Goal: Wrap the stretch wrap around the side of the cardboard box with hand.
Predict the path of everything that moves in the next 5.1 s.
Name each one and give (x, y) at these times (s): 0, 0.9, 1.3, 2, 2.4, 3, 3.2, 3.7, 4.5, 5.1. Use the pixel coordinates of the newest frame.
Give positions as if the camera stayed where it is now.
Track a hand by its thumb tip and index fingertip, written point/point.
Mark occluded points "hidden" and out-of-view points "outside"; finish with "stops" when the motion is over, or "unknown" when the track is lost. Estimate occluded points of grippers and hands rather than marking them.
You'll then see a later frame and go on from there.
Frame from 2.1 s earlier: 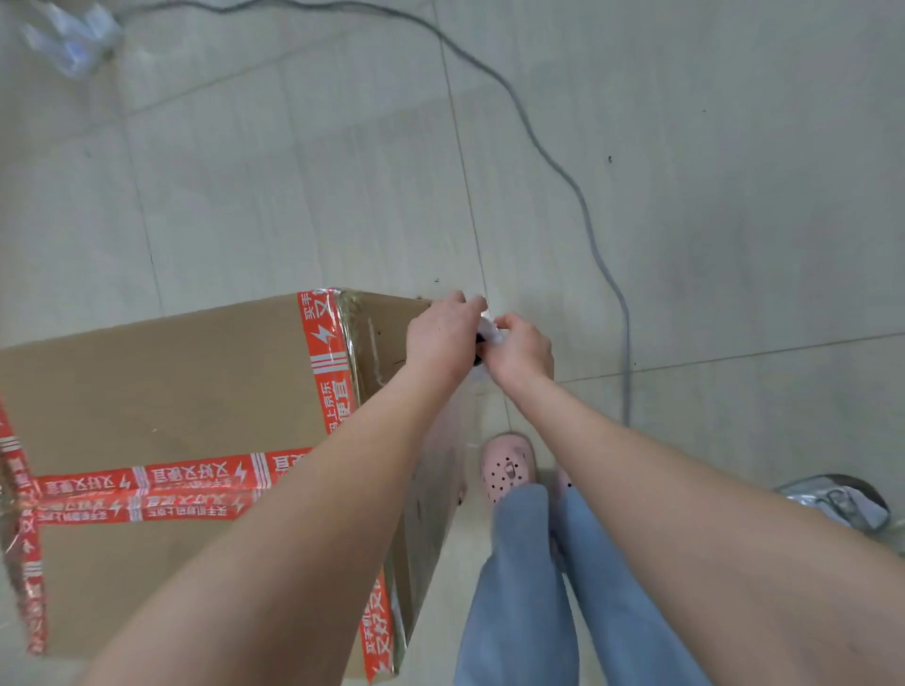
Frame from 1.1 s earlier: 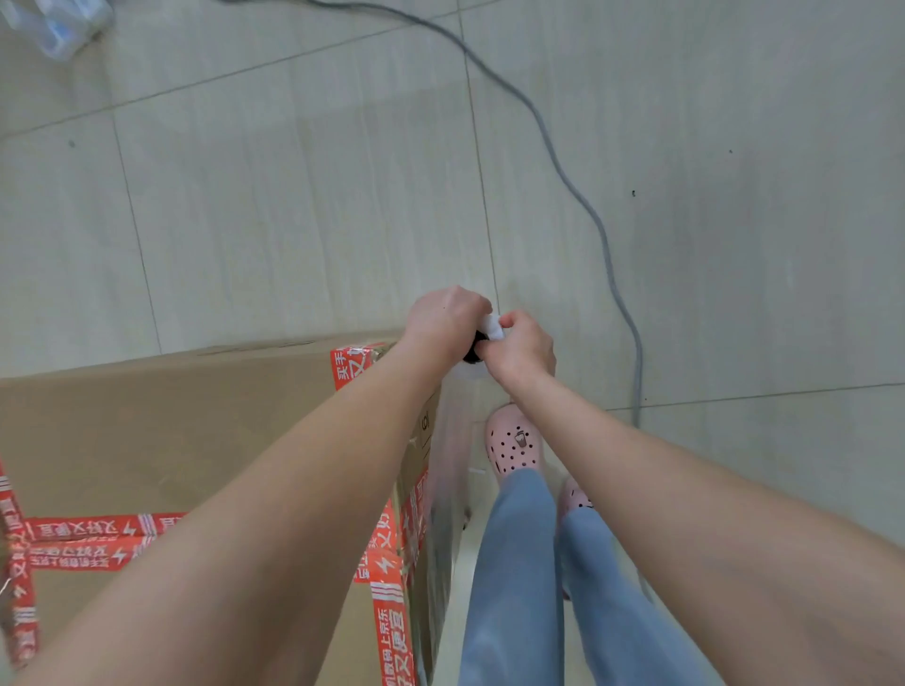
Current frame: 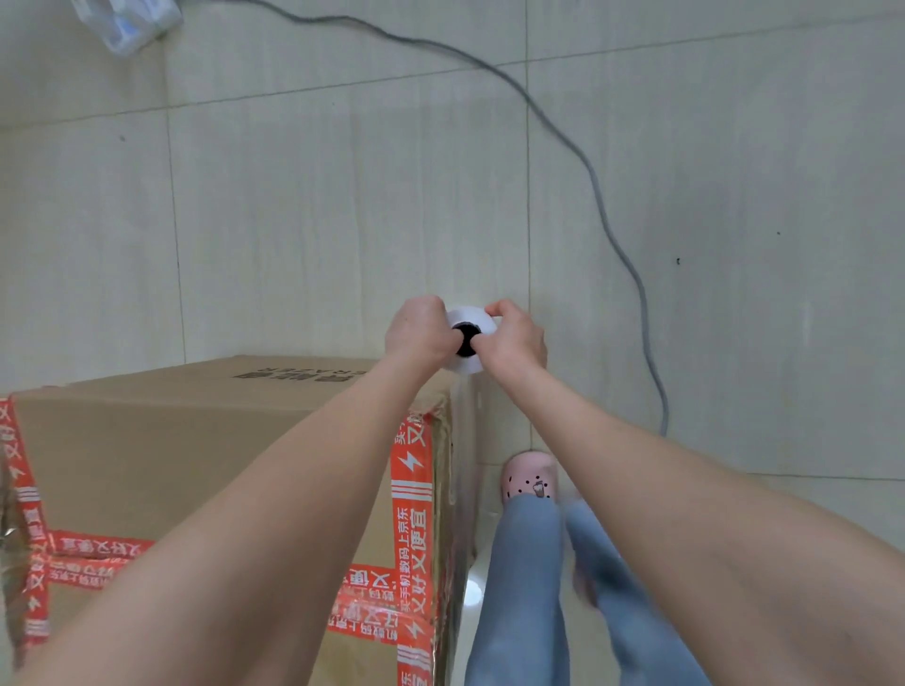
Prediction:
roll of clear stretch wrap: (468, 338) (415, 310) (407, 291) (383, 280) (336, 276) (281, 284) (253, 304) (236, 300) (194, 288) (184, 290)
left hand: (446, 330)/(439, 332) (395, 316)/(396, 328) (381, 300)/(387, 302) (357, 280)/(355, 279) (327, 287)/(321, 301) (268, 299)/(264, 301) (240, 320)/(246, 323) (214, 317)/(227, 313) (181, 302)/(190, 296) (168, 309)/(182, 304)
right hand: (483, 333)/(486, 308) (423, 297)/(422, 270) (409, 285)/(410, 264) (390, 264)/(381, 257) (336, 265)/(348, 246) (280, 276)/(295, 252) (254, 295)/(270, 273) (229, 290)/(230, 281) (181, 276)/(188, 269) (173, 282)/(187, 272)

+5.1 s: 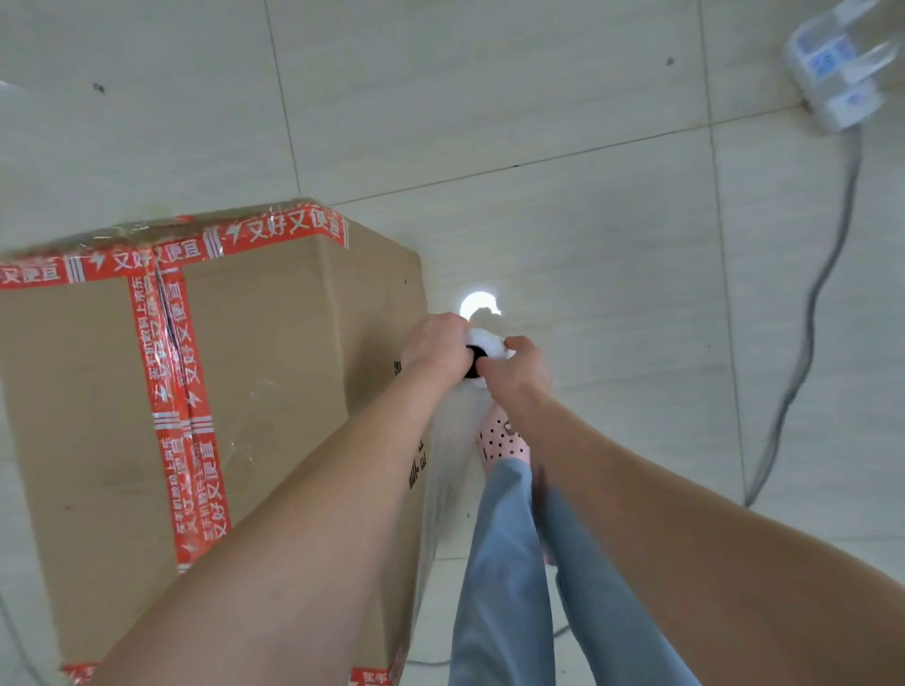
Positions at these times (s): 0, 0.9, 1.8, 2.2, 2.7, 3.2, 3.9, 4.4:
roll of clear stretch wrap: (479, 358) (452, 307) (443, 253) (424, 195) (421, 176) (356, 151) (347, 132) (319, 103)
left hand: (456, 347)/(465, 346) (440, 279)/(444, 271) (423, 230)/(426, 228) (407, 197)/(397, 205) (395, 162)/(402, 171) (333, 154)/(335, 161) (318, 120)/(312, 117) (300, 96)/(308, 86)
right hand: (487, 362)/(501, 340) (462, 301)/(463, 284) (449, 250)/(453, 226) (430, 190)/(448, 164) (427, 165)/(426, 144) (359, 139)/(360, 139) (351, 118)/(351, 106) (319, 88)/(318, 77)

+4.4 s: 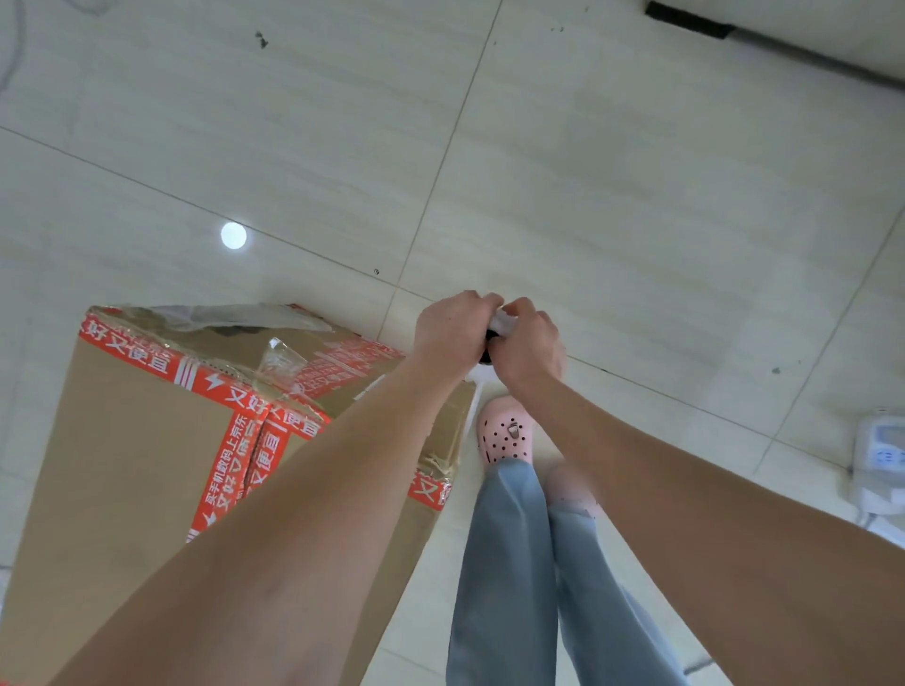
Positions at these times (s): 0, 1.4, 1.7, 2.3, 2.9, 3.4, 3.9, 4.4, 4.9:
roll of clear stretch wrap: (492, 338) (383, 249) (338, 240) (298, 221) (253, 208) (197, 211) (147, 249) (152, 265) (125, 257)
left hand: (480, 323)/(488, 304) (358, 246)/(366, 239) (323, 250)/(327, 255) (273, 230)/(283, 231) (236, 216)/(219, 195) (174, 221)/(182, 223) (139, 268)/(127, 273) (130, 263)/(129, 251) (116, 269)/(113, 282)
right hand: (502, 338)/(504, 311) (381, 243)/(386, 223) (343, 225)/(338, 204) (298, 204)/(285, 196) (249, 201)/(246, 196) (191, 191)/(192, 188) (144, 237)/(156, 228) (136, 254)/(153, 235) (104, 243)/(122, 223)

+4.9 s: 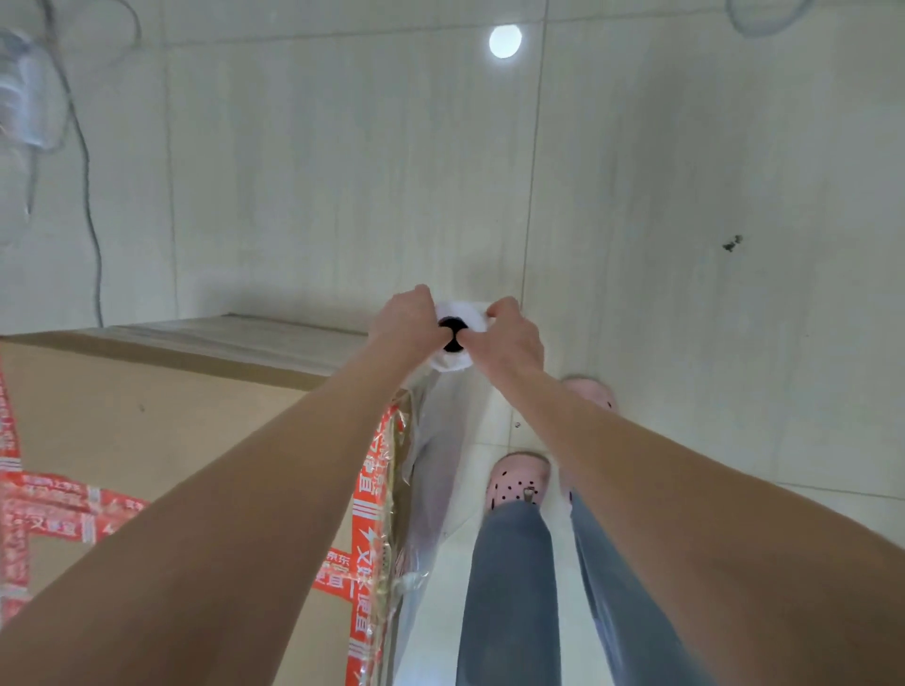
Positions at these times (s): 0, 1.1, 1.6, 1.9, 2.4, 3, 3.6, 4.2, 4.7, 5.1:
roll of clear stretch wrap: (455, 334) (403, 292) (348, 253) (348, 252) (274, 252) (249, 254) (210, 237) (170, 238) (175, 212) (131, 230)
left hand: (440, 324)/(425, 310) (382, 284)/(383, 243) (345, 264)/(340, 284) (332, 246)/(341, 216) (265, 255)/(256, 264) (230, 257)/(234, 258) (185, 241)/(183, 232) (167, 251)/(162, 265) (150, 227)/(153, 217) (125, 246)/(130, 255)
right hand: (464, 329)/(489, 315) (395, 286)/(434, 272) (345, 245)/(373, 227) (345, 247)/(359, 230) (266, 247)/(296, 230) (243, 234)/(239, 225) (205, 225)/(206, 213) (160, 220)/(163, 214) (165, 207)/(172, 192) (118, 207)/(113, 214)

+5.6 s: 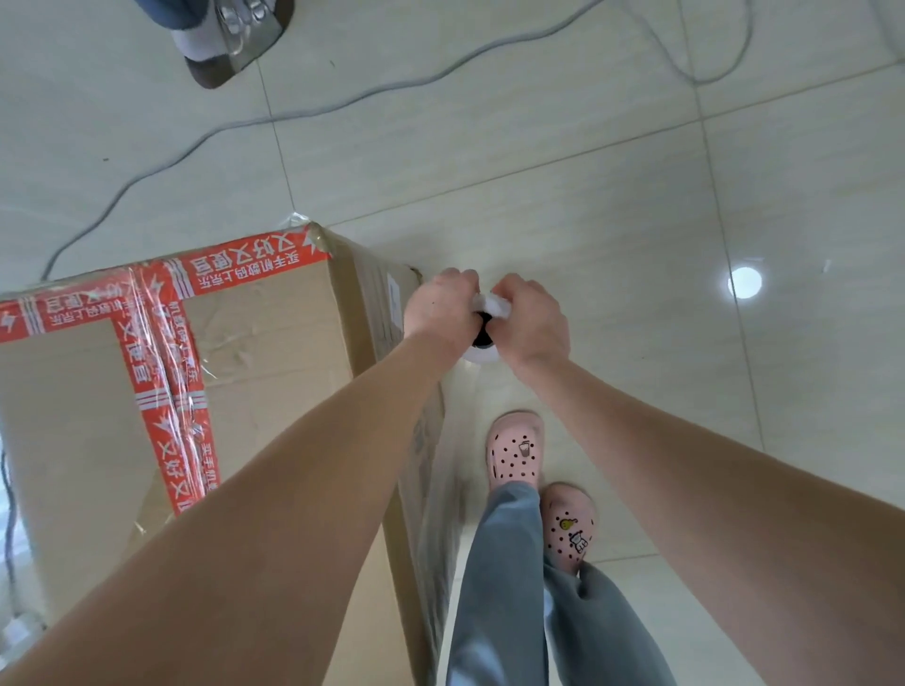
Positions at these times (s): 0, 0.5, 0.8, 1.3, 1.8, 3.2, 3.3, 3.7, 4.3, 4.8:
roll of clear stretch wrap: (484, 325) (466, 285) (463, 276) (453, 255) (436, 224) (386, 174) (388, 167) (364, 151) (295, 145) (282, 152)
left hand: (463, 303)/(465, 296) (447, 276)/(447, 246) (442, 259)/(441, 254) (437, 249)/(436, 219) (410, 208)/(420, 206) (370, 176)/(350, 184) (372, 170)/(355, 165) (336, 142)/(335, 143) (276, 146)/(267, 156) (259, 152)/(258, 136)
right hand: (505, 317)/(493, 301) (470, 282)/(487, 268) (476, 263)/(468, 245) (463, 246)/(465, 234) (444, 209)/(441, 198) (393, 166)/(410, 150) (396, 158)/(408, 142) (368, 125)/(359, 117) (299, 134)/(307, 124) (285, 145)/(293, 128)

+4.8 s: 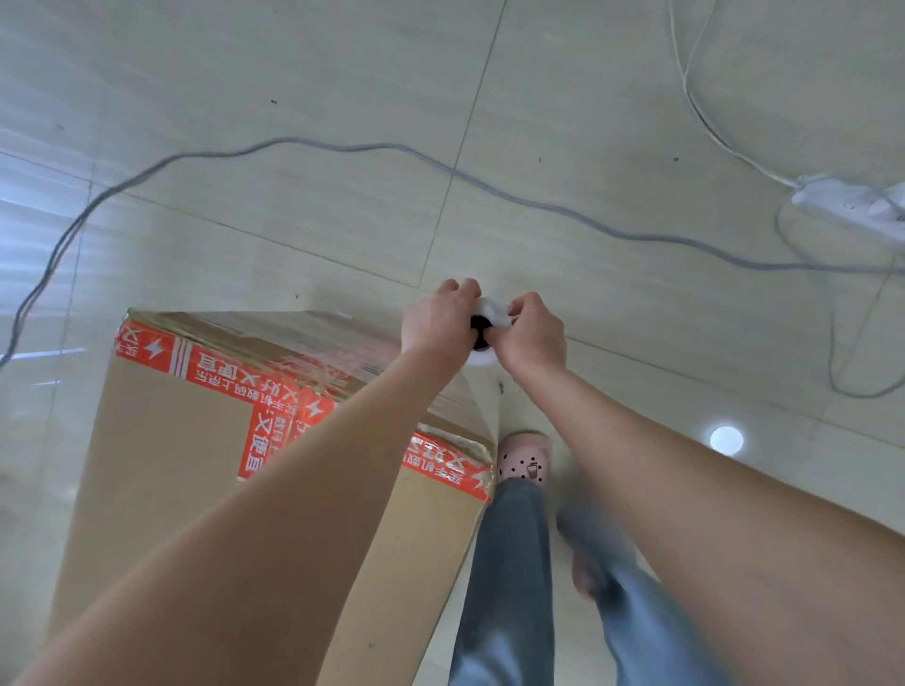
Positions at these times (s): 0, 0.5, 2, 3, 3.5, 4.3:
roll of clear stretch wrap: (484, 330) (479, 331) (432, 292) (376, 289) (399, 269) (354, 241)
left hand: (464, 319)/(469, 293) (454, 316)/(457, 314) (406, 283)/(409, 266) (360, 298)/(358, 304) (377, 281)/(382, 285) (323, 245)/(330, 242)
right hand: (492, 330)/(506, 314) (494, 327)/(500, 311) (438, 285)/(439, 270) (378, 275)/(379, 260) (403, 259)/(399, 245) (354, 235)/(349, 224)

